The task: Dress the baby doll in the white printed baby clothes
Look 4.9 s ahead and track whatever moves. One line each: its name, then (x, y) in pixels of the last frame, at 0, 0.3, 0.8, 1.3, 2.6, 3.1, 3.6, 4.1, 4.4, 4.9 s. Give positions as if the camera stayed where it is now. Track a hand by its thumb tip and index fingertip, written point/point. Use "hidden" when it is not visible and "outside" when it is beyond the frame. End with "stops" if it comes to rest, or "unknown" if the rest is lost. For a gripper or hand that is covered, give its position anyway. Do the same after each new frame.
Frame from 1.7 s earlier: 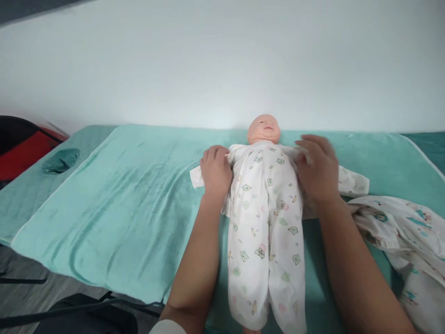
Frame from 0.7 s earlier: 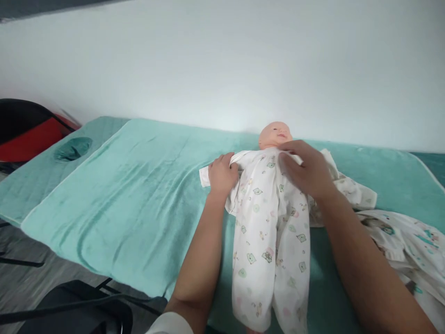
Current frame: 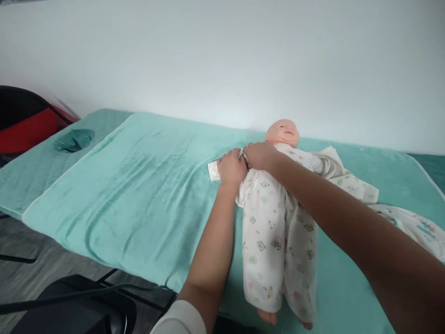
baby doll: (282, 176) (283, 178) (301, 181) (290, 184) (279, 180) (275, 168) (275, 169) (279, 198) (279, 200) (284, 189)
white baby shirt with green and pink print: (241, 186) (244, 189) (248, 188) (247, 197) (326, 199) (328, 195) (329, 197) (324, 195) (334, 195) (353, 203)
left hand: (240, 156)/(242, 153) (237, 157)/(240, 151) (228, 167)/(231, 159) (246, 166)/(247, 152) (327, 175)/(323, 175) (313, 168)/(313, 166) (320, 172)/(322, 170) (312, 160)/(319, 157) (319, 168)/(325, 160) (281, 165)/(279, 157)
right hand: (249, 162)/(250, 158) (250, 163)/(252, 157) (269, 157)/(270, 148) (258, 159)/(259, 151) (330, 175)/(331, 168) (340, 176)/(335, 168) (342, 176)/(337, 169) (349, 177)/(348, 169) (366, 182)/(369, 168) (308, 181)/(303, 164)

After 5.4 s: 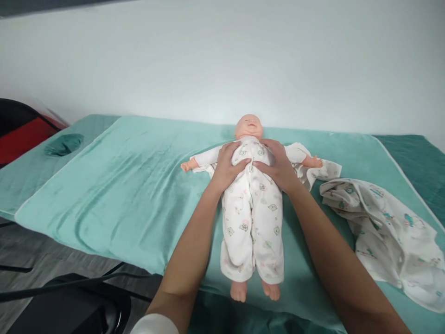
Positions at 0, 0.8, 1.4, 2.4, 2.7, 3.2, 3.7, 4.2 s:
white baby pants with green and pink print: (252, 206) (251, 209) (254, 211) (252, 221) (252, 226) (254, 226) (253, 207) (257, 218)
left hand: (246, 160)/(242, 144) (246, 161)/(246, 145) (249, 163)/(244, 150) (231, 170)/(229, 170) (230, 185)/(227, 190) (234, 191)/(229, 184) (238, 167)/(235, 162) (246, 201)/(236, 197)
right hand: (253, 163)/(258, 143) (241, 158)/(251, 147) (248, 155)/(254, 150) (270, 185)/(279, 187) (269, 186)/(278, 183) (272, 180)/(275, 177) (275, 166)/(280, 168) (277, 168)/(279, 173)

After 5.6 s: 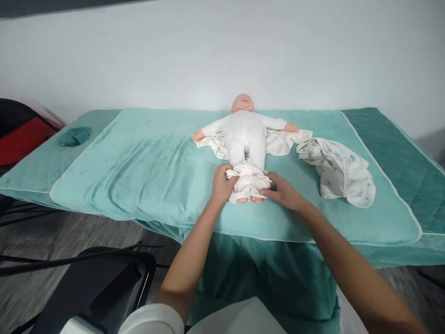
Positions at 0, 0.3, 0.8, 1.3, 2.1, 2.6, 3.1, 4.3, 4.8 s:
white baby pants with green and pink print: (248, 183) (244, 185) (246, 184) (244, 202) (233, 266) outside outside (202, 175) (174, 140)
left hand: (235, 175)/(233, 172) (236, 175)/(233, 177) (241, 194)/(234, 183) (230, 199)/(229, 194) (200, 217)/(197, 198) (188, 207)/(161, 191) (199, 217)/(166, 218) (206, 158)/(202, 146) (235, 135)/(237, 135)
right hand: (257, 192)/(263, 185) (251, 199)/(258, 183) (249, 190)/(256, 178) (249, 198)/(262, 197) (243, 204)/(273, 183) (212, 187)/(246, 184) unknown

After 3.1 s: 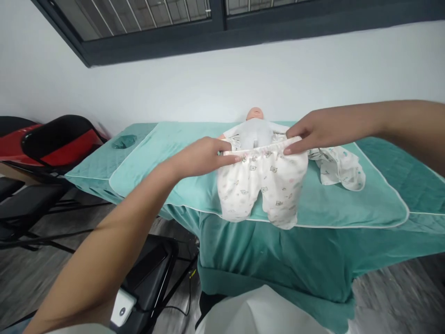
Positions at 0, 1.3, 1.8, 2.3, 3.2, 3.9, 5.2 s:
baby doll: (256, 135) (256, 135) (252, 133) (236, 127) (195, 131) stops
white baby pants with green and pink print: (263, 179) (228, 161) (210, 137) (210, 137) (210, 137) (243, 162) (236, 166)
white baby shirt with green and pink print: (278, 138) (278, 138) (278, 138) (278, 138) (278, 138) (239, 137) (218, 144)
left hand: (242, 159)/(224, 162) (229, 152)/(225, 144) (250, 136)/(251, 137) (225, 119)/(230, 124) (186, 131)/(182, 133) (239, 148)/(243, 145) (234, 168)/(228, 151)

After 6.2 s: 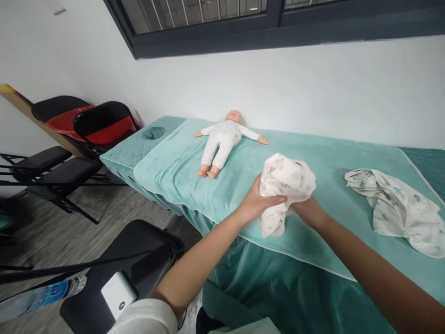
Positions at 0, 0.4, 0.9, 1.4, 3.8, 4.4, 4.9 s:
white baby pants with green and pink print: (284, 190) (219, 184) (110, 222) (135, 265) (147, 249) stops
white baby shirt with green and pink print: (289, 181) (218, 172) (108, 212) (150, 254) hidden hidden hidden
white baby shirt with teal print: (379, 192) (379, 192) (379, 192) (379, 192) (379, 192) (367, 180) (329, 172)
white baby pants with teal print: (414, 221) (414, 221) (414, 221) (414, 221) (414, 221) (403, 218) (352, 199)
left hand: (287, 198)/(273, 172) (215, 178)/(208, 168) (116, 224)/(102, 224) (138, 272)/(144, 253) unknown
right hand: (275, 194)/(272, 174) (279, 202)/(273, 190) (289, 204)/(286, 196) (290, 205)/(286, 198) unknown

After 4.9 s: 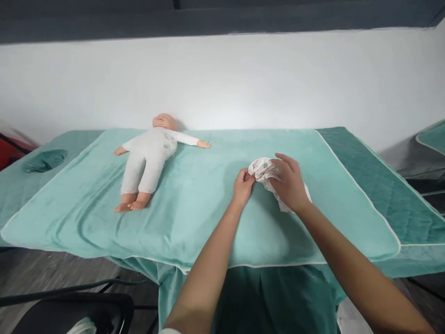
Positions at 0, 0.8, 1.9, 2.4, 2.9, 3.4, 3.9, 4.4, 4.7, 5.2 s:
white baby shirt with teal print: (264, 172) (266, 195) (263, 191) (264, 192) (271, 197) (242, 196) (254, 181) (250, 194) (244, 196) (244, 192)
white baby pants with teal print: (290, 190) (309, 174) (381, 171) (342, 189) (351, 201) stops
left hand: (258, 173)/(254, 171) (244, 168)/(244, 171) (240, 167)/(239, 167) (244, 169)/(242, 166) (270, 171)/(262, 170) (234, 160)/(241, 158) (199, 159)/(208, 152) (200, 163)/(202, 162) (221, 180)/(219, 170) (232, 174)/(226, 163)
right hand: (273, 175)/(272, 160) (317, 159)/(327, 157) (368, 164)/(412, 147) (328, 186)/(340, 174) (293, 177)/(295, 156) (263, 171)/(282, 162) (307, 157)/(300, 153) (312, 153)/(298, 152) (268, 177)/(262, 168) (250, 175)/(256, 163)

